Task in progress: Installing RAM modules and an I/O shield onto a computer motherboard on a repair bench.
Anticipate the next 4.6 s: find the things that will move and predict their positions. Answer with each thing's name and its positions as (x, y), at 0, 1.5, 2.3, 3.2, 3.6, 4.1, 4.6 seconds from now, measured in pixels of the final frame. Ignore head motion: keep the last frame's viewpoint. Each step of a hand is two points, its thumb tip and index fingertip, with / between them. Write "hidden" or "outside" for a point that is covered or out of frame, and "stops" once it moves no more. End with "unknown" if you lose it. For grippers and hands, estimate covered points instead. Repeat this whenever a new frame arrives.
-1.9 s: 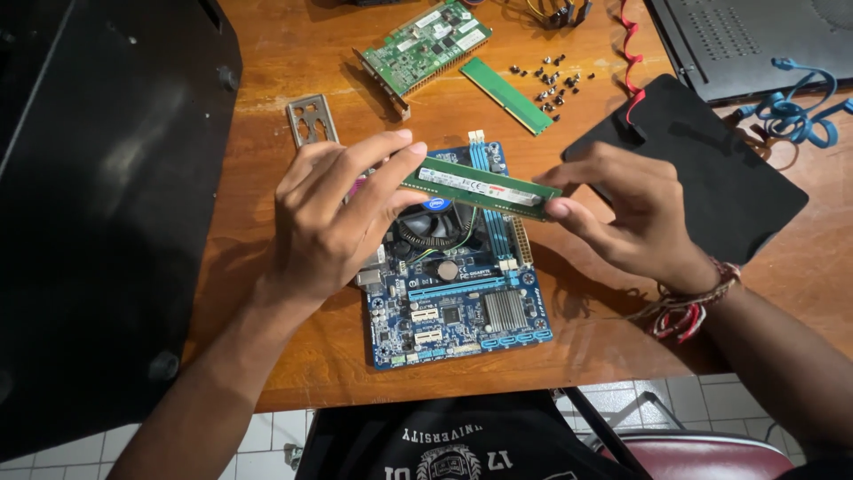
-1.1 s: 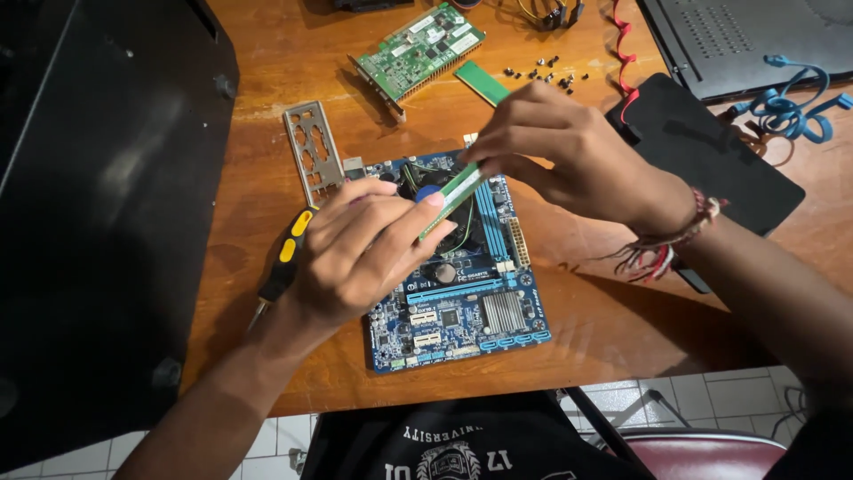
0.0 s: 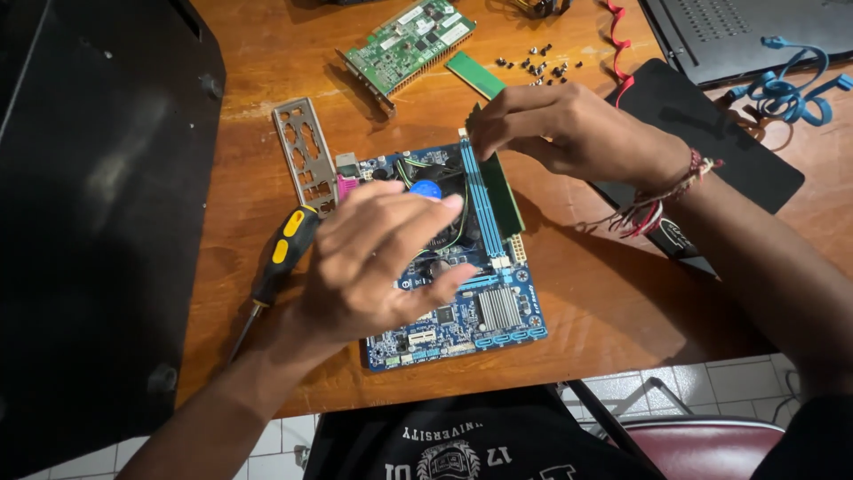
green RAM module: (498, 180) (492, 197) (486, 193) (481, 197) stops
left hand: (467, 265)/(444, 204) (437, 226)/(420, 184) (452, 253)/(422, 180) (452, 255)/(422, 181) (447, 245)/(420, 182) stops
right hand: (495, 143)/(478, 161) (488, 160)/(473, 175) (489, 169)/(477, 171) stops

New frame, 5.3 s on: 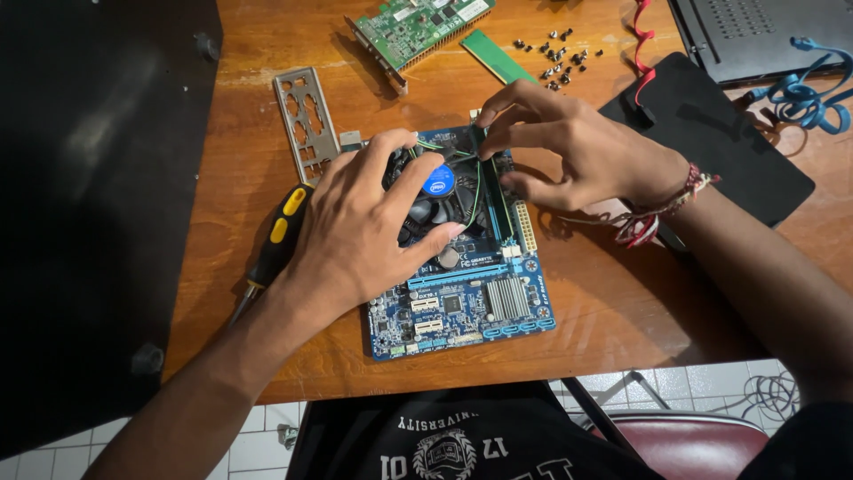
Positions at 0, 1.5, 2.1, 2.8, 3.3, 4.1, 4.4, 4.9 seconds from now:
right hand: (504, 188)/(484, 160) (507, 226)/(475, 118) (504, 235)/(474, 122) (511, 244)/(474, 127) (512, 238)/(475, 130) (505, 240)/(478, 123) (505, 239)/(477, 121) (505, 241)/(474, 131)

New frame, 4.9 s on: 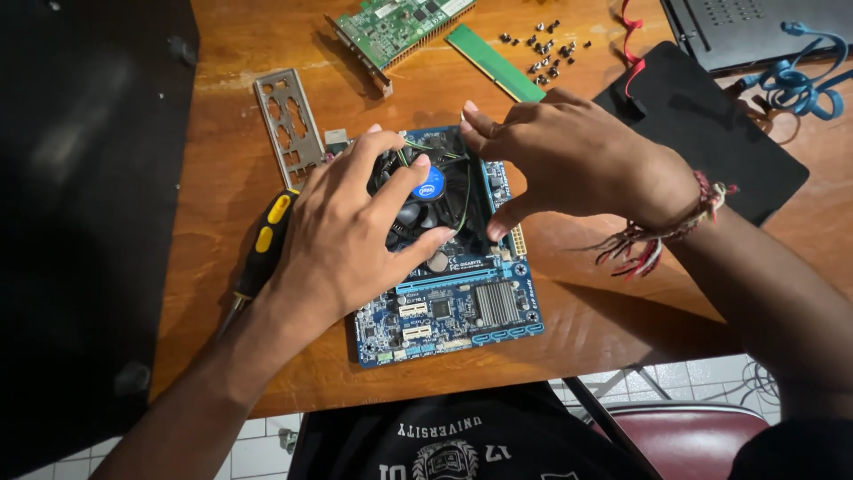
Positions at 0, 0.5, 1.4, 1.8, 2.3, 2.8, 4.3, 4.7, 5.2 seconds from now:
green RAM module: (494, 64) (494, 64) (494, 64) (494, 64) (494, 64) (500, 60) (528, 11) (550, 44) (529, 113)
right hand: (498, 240)/(463, 128) (496, 241)/(460, 131) (499, 256)/(470, 136) (496, 251)/(495, 146) (498, 243)/(463, 128) (520, 78)/(528, 74) (547, 31)/(543, 17) (598, 75)/(552, 48) (544, 150)/(534, 129)

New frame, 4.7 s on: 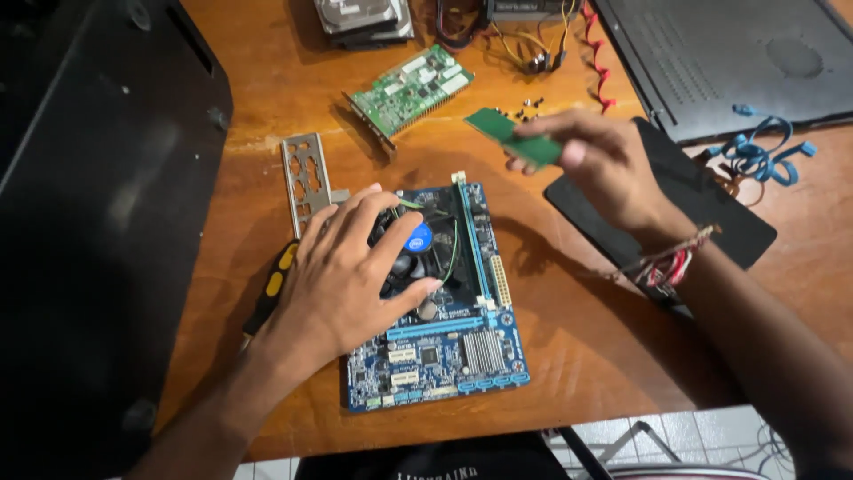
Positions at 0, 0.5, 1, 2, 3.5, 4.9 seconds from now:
green RAM module: (514, 137) (502, 190) (501, 184) (560, 167) (524, 178) (495, 204)
right hand: (559, 160)/(523, 135) (520, 218)/(511, 200) (527, 208)/(503, 205) (567, 166)/(564, 152) (529, 180)/(534, 183) (509, 227)/(500, 216)

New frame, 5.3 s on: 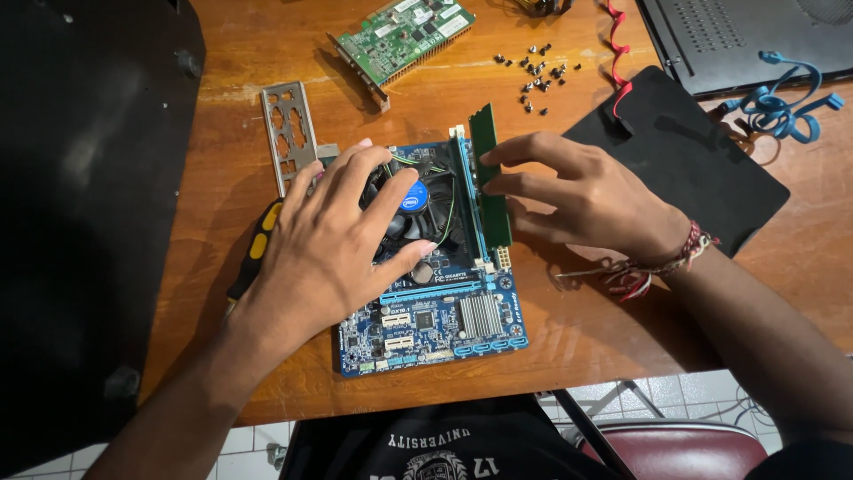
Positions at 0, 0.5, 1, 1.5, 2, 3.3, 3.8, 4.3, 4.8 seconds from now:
green RAM module: (489, 176) (488, 182) (487, 186) (484, 189) (481, 192) (478, 195) stops
right hand: (504, 200)/(492, 191) (498, 209)/(489, 197) (496, 211)/(487, 202) (494, 210)/(482, 202) (488, 218)/(473, 190) (489, 236)/(462, 131) (486, 244)/(459, 140) (484, 247)/(460, 138) (487, 251)/(459, 141)

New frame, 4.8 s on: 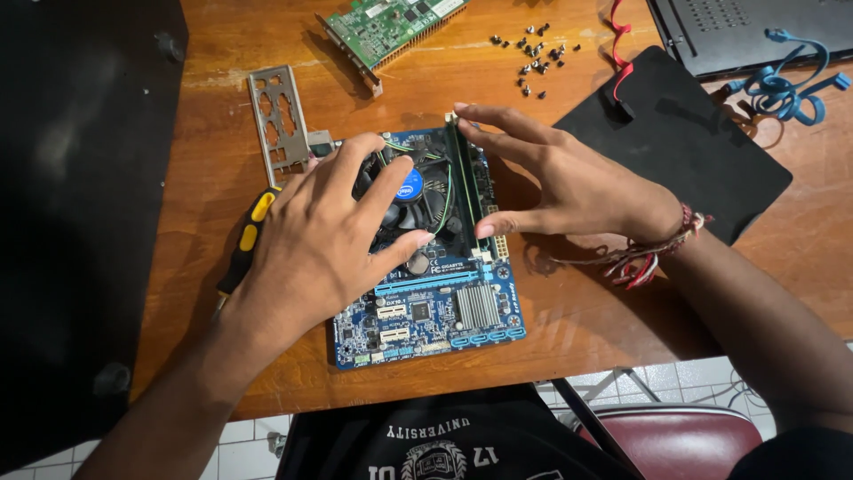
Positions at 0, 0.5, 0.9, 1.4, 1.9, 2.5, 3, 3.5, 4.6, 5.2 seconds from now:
left hand: (428, 236)/(401, 165) (428, 237)/(400, 167) (425, 239)/(402, 172) (428, 241)/(404, 171) (432, 236)/(408, 163) (427, 240)/(403, 168) (416, 229)/(400, 160) (417, 235)/(394, 149) stops

